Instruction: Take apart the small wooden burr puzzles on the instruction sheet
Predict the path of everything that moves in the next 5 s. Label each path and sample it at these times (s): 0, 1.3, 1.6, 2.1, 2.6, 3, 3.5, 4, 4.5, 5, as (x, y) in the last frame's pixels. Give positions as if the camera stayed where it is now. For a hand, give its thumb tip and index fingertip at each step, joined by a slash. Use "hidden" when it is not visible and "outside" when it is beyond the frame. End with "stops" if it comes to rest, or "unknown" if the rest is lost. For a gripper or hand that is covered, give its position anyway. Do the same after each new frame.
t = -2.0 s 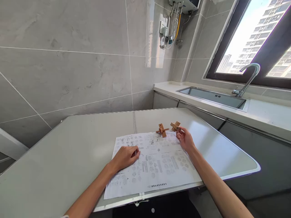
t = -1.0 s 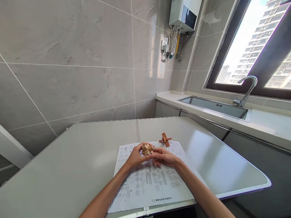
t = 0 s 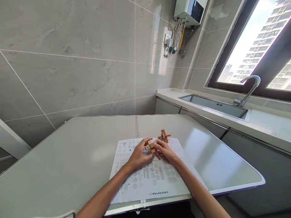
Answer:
light wooden burr puzzle: (151, 146) (153, 148) (152, 146) (154, 150) (152, 146) (152, 145) (156, 142) (155, 143) (152, 144) (149, 141)
light notched wooden stick: hidden hidden hidden hidden hidden hidden (137, 140) (134, 140) (131, 140) (131, 140)
left hand: (154, 154)/(153, 139) (154, 155)/(156, 144) (155, 154)/(155, 139) (157, 158)/(158, 140) (159, 153)/(155, 140) (157, 150)/(152, 138) (143, 144)/(137, 137) (140, 144)/(138, 134) (153, 147)/(152, 146) (150, 145)/(148, 147)
right hand: (154, 144)/(153, 147) (157, 152)/(158, 156) (158, 146)/(161, 154) (159, 144)/(163, 153) (157, 143)/(159, 150) (158, 141)/(162, 151) (160, 139)/(164, 148) (159, 140)/(164, 149) (157, 141)/(157, 150) (153, 144)/(153, 148)

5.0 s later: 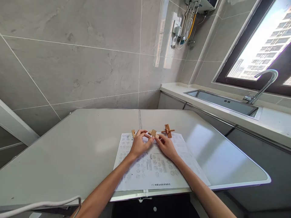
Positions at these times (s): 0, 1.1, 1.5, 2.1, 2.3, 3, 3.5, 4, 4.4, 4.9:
light wooden burr puzzle: (153, 134) (150, 143) (150, 142) (144, 137) (141, 136) (133, 134) (128, 135) stops
brown wooden cross puzzle: (168, 131) (168, 131) (168, 131) (168, 131) (168, 131) (168, 131) (168, 129) (168, 129) (160, 129) (155, 138)
left hand: (154, 138)/(151, 140) (155, 148)/(151, 138) (155, 148)/(152, 137) (149, 141)/(144, 134) (147, 138)/(141, 135) (136, 133)/(133, 132) (142, 135)/(141, 131) (152, 146)/(154, 144) (152, 147)/(154, 145) (157, 146)/(150, 133)
right hand: (156, 137)/(156, 141) (154, 142)/(156, 145) (153, 142)/(152, 145) (155, 143)/(152, 144) (155, 143)/(153, 144) (154, 142)/(153, 144) (160, 136)/(162, 130) (161, 136)/(165, 127) (159, 136)/(159, 134) (161, 133)/(161, 141)

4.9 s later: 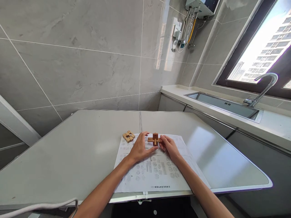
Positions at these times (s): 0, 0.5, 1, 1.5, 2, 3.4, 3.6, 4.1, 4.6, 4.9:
left hand: (157, 148)/(150, 134) (158, 152)/(152, 135) (159, 152)/(153, 135) (159, 152)/(153, 135) (159, 152)/(156, 136) (146, 139)/(146, 139) (146, 139)/(145, 141) (149, 141)/(150, 133) (149, 142)/(153, 135) (150, 143)/(154, 135)
right hand: (161, 135)/(161, 143) (158, 139)/(156, 140) (157, 140)/(156, 141) (159, 139)/(158, 143) (159, 139)/(159, 143) (163, 135)/(163, 138) (163, 135)/(163, 139) (160, 138)/(160, 141) (160, 139)/(154, 141) (160, 140)/(153, 140)

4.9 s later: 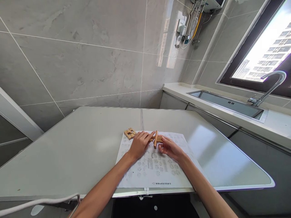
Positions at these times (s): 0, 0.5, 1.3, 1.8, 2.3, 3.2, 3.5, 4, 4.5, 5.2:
brown wooden cross puzzle: (156, 139) (158, 139) (160, 137) (161, 138) (162, 137) (161, 138) (161, 139) (160, 142) (158, 144) (151, 142)
left hand: (152, 140)/(156, 132) (151, 140)/(157, 132) (154, 141)/(157, 135) (154, 141)/(157, 136) (156, 142)/(157, 137) (153, 144)/(152, 142) (154, 149)/(153, 143) (153, 146)/(148, 145) (152, 144)/(151, 136) (153, 145)/(154, 140)
right hand: (161, 137)/(155, 137) (162, 138)/(156, 139) (162, 136)/(159, 136) (163, 137)/(160, 136) (164, 137)/(161, 136) (162, 136)/(162, 132) (161, 137)/(161, 133) (161, 140)/(161, 135) (159, 142)/(159, 139) (157, 142)/(153, 139)

